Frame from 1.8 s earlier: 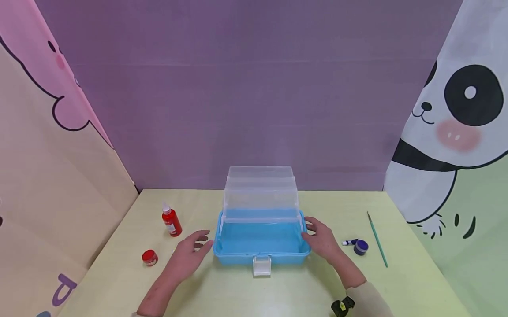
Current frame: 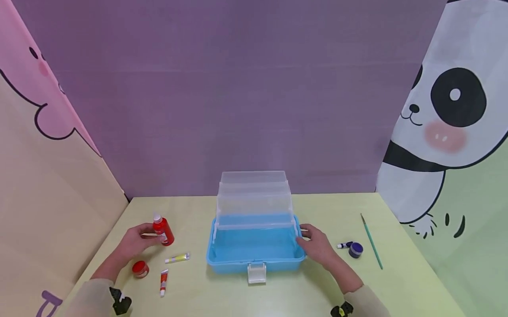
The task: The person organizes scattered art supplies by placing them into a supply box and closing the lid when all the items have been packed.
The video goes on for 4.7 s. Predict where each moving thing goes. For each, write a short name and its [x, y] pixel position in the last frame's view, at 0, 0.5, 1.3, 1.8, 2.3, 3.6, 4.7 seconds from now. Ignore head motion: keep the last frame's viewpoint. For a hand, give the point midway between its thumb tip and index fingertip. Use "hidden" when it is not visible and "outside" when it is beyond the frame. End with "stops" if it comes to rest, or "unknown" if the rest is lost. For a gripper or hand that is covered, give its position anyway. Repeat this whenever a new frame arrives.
red paint bottle with white nozzle: [163, 231] [165, 231] [176, 223] [190, 225] [215, 231] [261, 237] [251, 259]
left hand: [158, 230] [161, 229] [172, 224] [182, 227] [204, 233] [245, 238] [221, 239]

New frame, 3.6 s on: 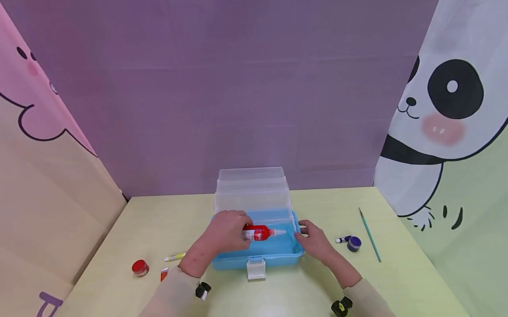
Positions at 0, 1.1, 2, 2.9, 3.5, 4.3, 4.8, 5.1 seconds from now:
red paint bottle with white nozzle: [259, 233] [250, 255] stops
red-orange paint tube: [164, 275] [164, 275] [164, 275] [163, 281] [168, 280] [179, 265] [183, 248] [189, 241]
left hand: [243, 234] [219, 236] [173, 257] [153, 283] [152, 284] [161, 272] [169, 254] [174, 247]

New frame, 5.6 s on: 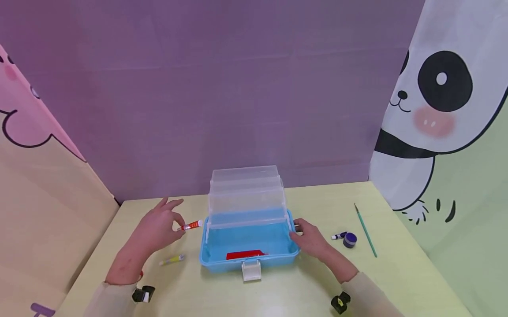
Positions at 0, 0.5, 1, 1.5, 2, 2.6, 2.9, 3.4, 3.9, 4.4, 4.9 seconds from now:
red-orange paint tube: [192, 225] [208, 216] [222, 210] [230, 209] [229, 216] stops
left hand: [179, 229] [195, 218] [209, 213] [217, 212] [215, 208] [206, 214] [197, 221] [180, 238] [166, 254] [164, 258] [164, 261]

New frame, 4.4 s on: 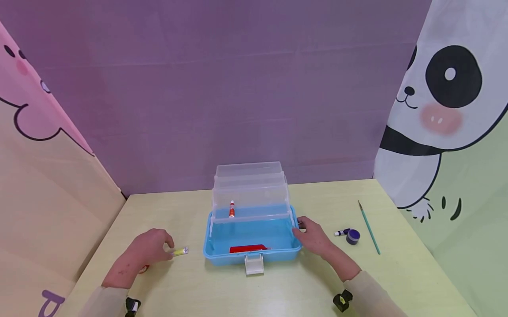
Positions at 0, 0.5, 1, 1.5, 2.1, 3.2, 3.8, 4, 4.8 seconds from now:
yellow paint tube: [179, 252] [178, 250] [179, 250] [182, 246] [190, 230] [224, 207] [243, 205] [250, 203] [256, 209]
left hand: [169, 251] [169, 254] [169, 252] [171, 246] [179, 231] [211, 208] [232, 204] [239, 204] [251, 199]

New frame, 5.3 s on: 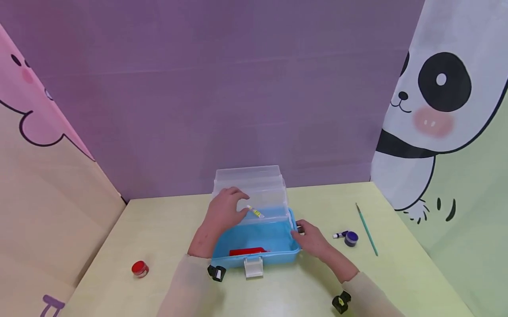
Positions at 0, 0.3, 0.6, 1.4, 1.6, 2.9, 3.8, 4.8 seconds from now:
left hand: [241, 204] [235, 208] [226, 216] [206, 223] [205, 224] stops
right hand: [283, 227] [284, 227] [284, 227] [285, 228] [284, 227] [288, 223] [324, 230] [327, 232]

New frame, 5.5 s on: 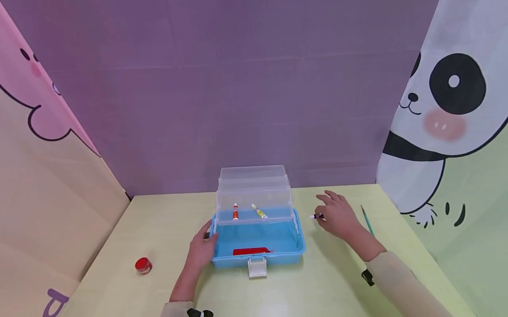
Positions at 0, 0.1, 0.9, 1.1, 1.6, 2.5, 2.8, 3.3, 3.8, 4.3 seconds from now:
purple paint tube: [317, 216] [313, 214] [278, 201] [274, 199] [272, 209] stops
right hand: [310, 215] [304, 214] [271, 203] [266, 201] [264, 198] [284, 190] [299, 197] [319, 205] [332, 220] [343, 232]

